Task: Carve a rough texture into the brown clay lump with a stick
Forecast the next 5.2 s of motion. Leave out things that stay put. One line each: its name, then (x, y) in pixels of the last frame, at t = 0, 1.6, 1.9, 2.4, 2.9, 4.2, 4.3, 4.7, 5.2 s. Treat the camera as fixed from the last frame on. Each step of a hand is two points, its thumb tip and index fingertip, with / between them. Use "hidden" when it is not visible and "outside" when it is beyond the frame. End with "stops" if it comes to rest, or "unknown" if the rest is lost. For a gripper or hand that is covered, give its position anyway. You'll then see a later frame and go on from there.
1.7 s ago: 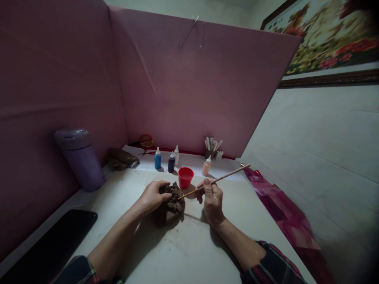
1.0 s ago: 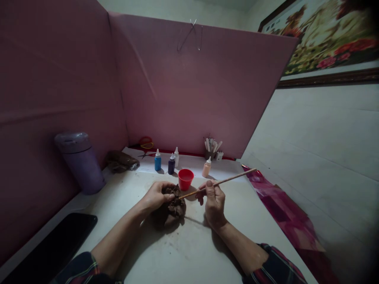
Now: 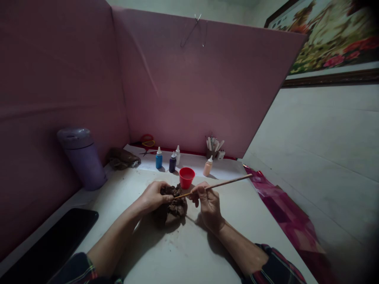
long wooden stick: (213, 186) (213, 188) (214, 188) (214, 190) (212, 187) (209, 186) (207, 184) (198, 179) (204, 189)
right hand: (199, 187)/(193, 196) (200, 189)/(193, 198) (199, 190)/(193, 198) (199, 191)/(192, 199) (199, 190)/(193, 200) (191, 190)/(188, 197) (190, 187)/(187, 195) (185, 182)/(180, 193) (188, 192)/(181, 199)

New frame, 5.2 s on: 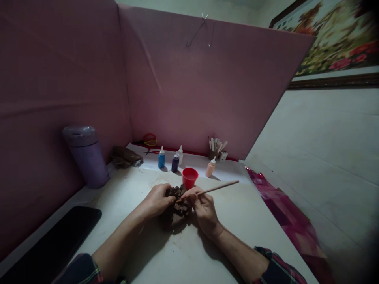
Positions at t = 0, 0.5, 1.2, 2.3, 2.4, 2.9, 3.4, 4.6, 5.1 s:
long wooden stick: (208, 191) (220, 183) (225, 181) (222, 186) (219, 187) (208, 189) (202, 188) (227, 199) (214, 199)
left hand: (174, 197)/(173, 199) (165, 181)/(169, 177) (182, 193)/(183, 197) (180, 200)/(180, 197) (180, 200)/(179, 197) (176, 198)/(178, 198) (174, 198)/(178, 198) (173, 202)/(179, 197) (171, 202)/(179, 196)
right hand: (192, 193)/(185, 200) (215, 179)/(205, 187) (221, 177)/(211, 185) (210, 186)/(199, 192) (207, 188)/(196, 193) (192, 194)/(187, 201) (188, 196)/(187, 206) (205, 201)/(195, 202) (195, 201)/(187, 207)

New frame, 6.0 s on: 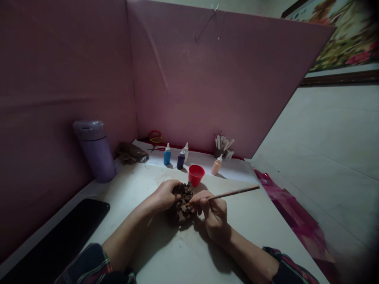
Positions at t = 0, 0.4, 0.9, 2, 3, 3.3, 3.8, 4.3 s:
long wooden stick: (223, 196) (223, 183) (219, 185) (229, 185) (220, 183) (207, 188) (206, 185) (215, 183)
right hand: (204, 198)/(194, 204) (216, 184)/(205, 194) (212, 186)/(200, 196) (216, 187)/(204, 197) (212, 183)/(203, 195) (194, 198)/(198, 200) (193, 194)/(195, 198) (203, 186)/(203, 191)

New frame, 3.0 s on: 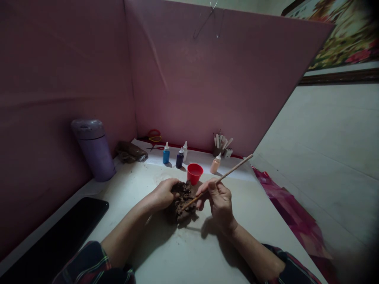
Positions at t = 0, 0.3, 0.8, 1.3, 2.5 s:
long wooden stick: (217, 181) (205, 186) (204, 184) (212, 181) (219, 176)
right hand: (209, 182)/(201, 193) (191, 196)/(196, 198) (191, 192)/(193, 196) (201, 184)/(201, 189) (205, 178)/(203, 185)

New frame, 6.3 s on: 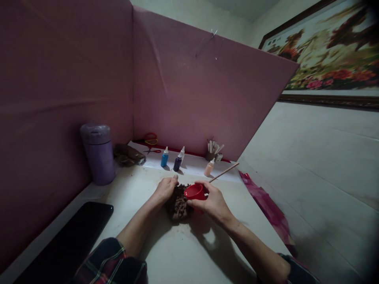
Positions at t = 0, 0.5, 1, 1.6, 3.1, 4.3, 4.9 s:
long wooden stick: (212, 181) (212, 181) (212, 181) (212, 181) (214, 178) (216, 190) (212, 212)
small red plastic cup: (195, 196) (194, 195) (204, 197) (213, 183) (194, 176) stops
left hand: (180, 175)/(179, 189) (179, 175)/(179, 189) (181, 177)/(177, 189) (182, 178)/(176, 190) (184, 187)/(183, 190) (183, 191)/(184, 190) (183, 191)/(184, 190)
right hand: (188, 202)/(194, 184) (188, 200)/(193, 183) (200, 203)/(203, 183) (209, 184)/(213, 173) (207, 177)/(202, 186) (203, 190)/(197, 197) (196, 204)/(191, 210)

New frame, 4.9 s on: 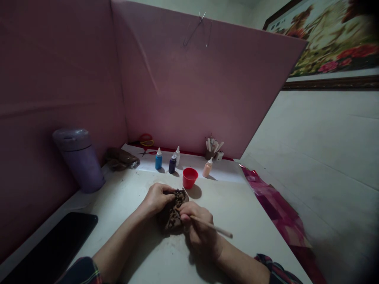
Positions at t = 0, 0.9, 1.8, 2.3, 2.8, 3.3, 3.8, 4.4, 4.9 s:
long wooden stick: (205, 222) (216, 214) (211, 229) (214, 216) (217, 210) (217, 213) (217, 212) (221, 204) (218, 204)
left hand: (176, 196)/(178, 195) (176, 196)/(178, 193) (175, 196)/(179, 195) (175, 190)/(173, 199) (172, 184)/(171, 183) (177, 190)/(179, 189) (174, 189)/(176, 187) (177, 199)/(180, 202) (165, 181)/(165, 182)
right hand: (186, 213)/(181, 219) (197, 207)/(191, 214) (193, 216)/(186, 219) (197, 213)/(188, 218) (201, 208)/(192, 214) (201, 212)/(193, 218) (201, 212)/(193, 217) (205, 205)/(196, 210) (199, 204)/(194, 207)

